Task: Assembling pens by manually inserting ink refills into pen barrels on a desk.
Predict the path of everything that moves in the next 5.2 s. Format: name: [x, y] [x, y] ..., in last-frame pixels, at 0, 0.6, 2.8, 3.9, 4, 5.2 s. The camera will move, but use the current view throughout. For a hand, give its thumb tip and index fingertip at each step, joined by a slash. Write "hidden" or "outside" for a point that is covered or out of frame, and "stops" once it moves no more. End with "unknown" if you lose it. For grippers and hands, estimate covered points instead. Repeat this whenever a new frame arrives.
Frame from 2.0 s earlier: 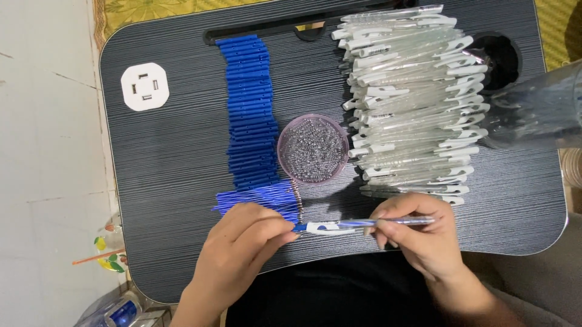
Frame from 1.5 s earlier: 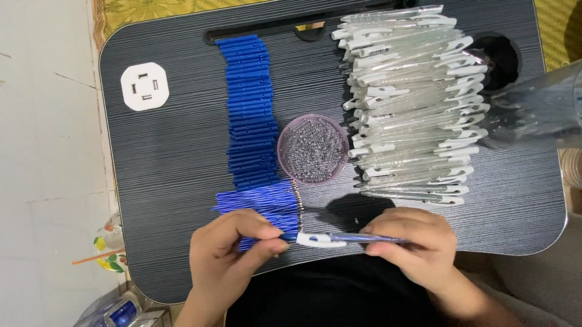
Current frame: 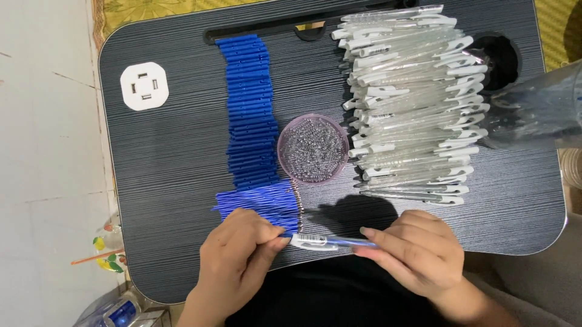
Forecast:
clear pen barrel with white clip: [353, 243] [334, 233] hidden hidden hidden hidden
blue pen plunger: [286, 236] [263, 233] hidden hidden hidden hidden
clear pen barrel with white clip: [414, 196] [414, 196] [414, 196] [437, 228] [446, 208] [451, 205]
left hand: [282, 238]/[279, 245] [255, 234]/[260, 234] [273, 238]/[286, 225] [301, 174]/[302, 176] [306, 181]/[305, 178] [243, 196]/[243, 195]
right hand: [355, 251]/[370, 232] [396, 233]/[389, 221] [536, 234]/[522, 236] [414, 228]/[419, 225] [443, 214]/[445, 207] [458, 194]/[448, 191]

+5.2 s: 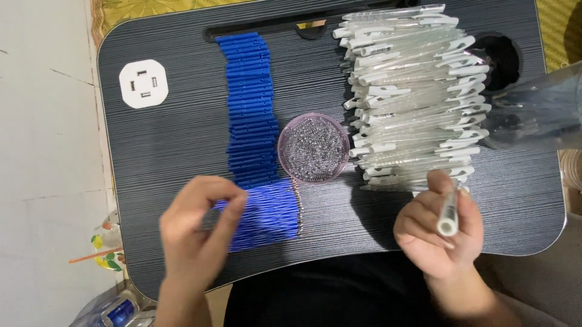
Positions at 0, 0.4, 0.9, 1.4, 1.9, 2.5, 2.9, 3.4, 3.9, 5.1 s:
clear pen barrel with white clip: [451, 207] [451, 207] [448, 205] [384, 204] [389, 202] [437, 209] [422, 207] [404, 200] [381, 205] [375, 237]
blue ink refill: hidden hidden hidden [268, 215] [274, 213] [435, 214] [423, 206] [407, 199] [385, 205] hidden
blue pen plunger: hidden hidden hidden hidden hidden hidden hidden [256, 165] [306, 207] hidden
left hand: [243, 197]/[242, 196] [213, 205]/[211, 203] [212, 205]/[210, 210] [213, 215]/[212, 221] [220, 213]/[221, 218] [251, 176]/[245, 163] [249, 160]/[242, 157] [263, 164]/[250, 161] [309, 212]/[302, 206] [337, 249]/[328, 242]
right hand: [458, 196]/[449, 192] [461, 193]/[452, 193] [459, 192]/[450, 192] [401, 204]/[398, 200] [405, 203]/[400, 199] [447, 194]/[437, 193] [438, 195]/[428, 195] [424, 191]/[415, 196] [395, 210]/[395, 205] [357, 247]/[350, 225]

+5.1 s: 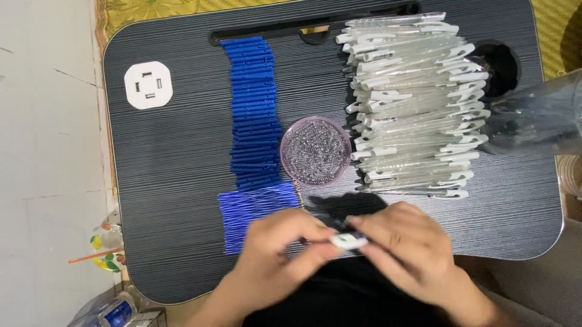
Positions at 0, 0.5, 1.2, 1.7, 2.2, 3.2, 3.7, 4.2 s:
pile of clear pen barrels: [416, 108] [416, 108] [416, 108] [415, 109] [415, 110] [416, 123] stops
left hand: [339, 251]/[331, 244] [332, 257]/[335, 221] [317, 209]/[320, 192] [319, 193]/[319, 180] [319, 193]/[319, 180] [320, 195]/[319, 180] [320, 196]/[321, 180] [316, 167]/[316, 160]

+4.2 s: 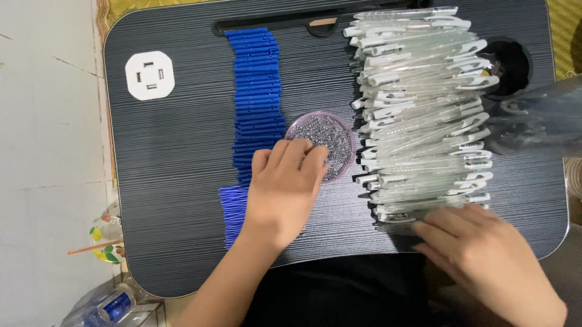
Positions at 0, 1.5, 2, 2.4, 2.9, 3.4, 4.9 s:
clear pen barrel with white clip: hidden [408, 215] [464, 211] [459, 216] [457, 214] [449, 210] [390, 216]
blue pen plunger: hidden hidden hidden [253, 146] [201, 164] [207, 173] [273, 224]
left hand: [320, 163]/[321, 156] [346, 226]/[338, 212] [260, 152]/[258, 142] [259, 146]/[253, 141] [218, 188]/[221, 181] [225, 195]/[221, 195] [261, 235]/[258, 218]
right hand: [418, 246]/[418, 226] [446, 218]/[434, 213] [473, 196]/[464, 198] [469, 198]/[459, 200] [469, 199]/[459, 201] [460, 200]/[453, 199] [429, 218]/[416, 214]

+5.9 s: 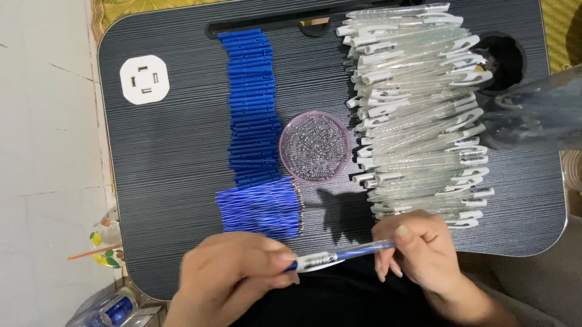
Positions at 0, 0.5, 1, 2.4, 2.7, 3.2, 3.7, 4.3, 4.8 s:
clear pen barrel with white clip: [355, 252] [461, 274] hidden hidden hidden hidden hidden hidden hidden
blue pen plunger: [291, 265] [349, 256] hidden hidden hidden hidden hidden hidden hidden
blue ink refill: [360, 250] [466, 275] hidden hidden hidden hidden hidden hidden hidden
clear pen barrel with white clip: hidden hidden hidden [465, 247] [454, 242] [406, 194] [394, 194] [523, 240] [405, 198]
small metal spring: hidden hidden hidden hidden [303, 150] [308, 159] [325, 182] hidden hidden
left hand: [285, 273]/[286, 263] [294, 251]/[297, 231] [295, 245]/[304, 246] [303, 169]/[308, 170] [303, 157]/[303, 160] [299, 159]/[291, 145] [323, 190]/[310, 160] [232, 194]/[227, 187] [227, 198]/[222, 201]
right hand: [398, 226]/[381, 270] [476, 289]/[487, 285] [529, 244]/[526, 239] [445, 230]/[463, 246] [450, 240]/[458, 240] [432, 206]/[429, 197] [425, 201]/[419, 192] [508, 205]/[496, 202] [433, 203]/[424, 194]

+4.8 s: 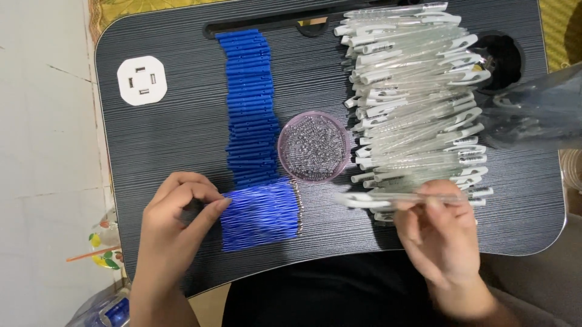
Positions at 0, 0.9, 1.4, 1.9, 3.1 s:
clear pen barrel with white clip: [405, 199] [391, 209] [462, 218] [451, 219] [358, 223]
blue ink refill: [259, 192] [281, 210] [462, 220] [451, 221] [361, 224]
blue pen plunger: hidden hidden hidden [246, 180] [279, 224]
left hand: [226, 200]/[221, 203] [244, 210]/[241, 210] [237, 185]/[228, 167] [240, 181]/[232, 171] [281, 232]/[271, 227]
right hand: [433, 204]/[424, 195] [415, 210]/[407, 203] [463, 193]/[453, 189] [457, 199]/[446, 190] [385, 222]/[372, 233]

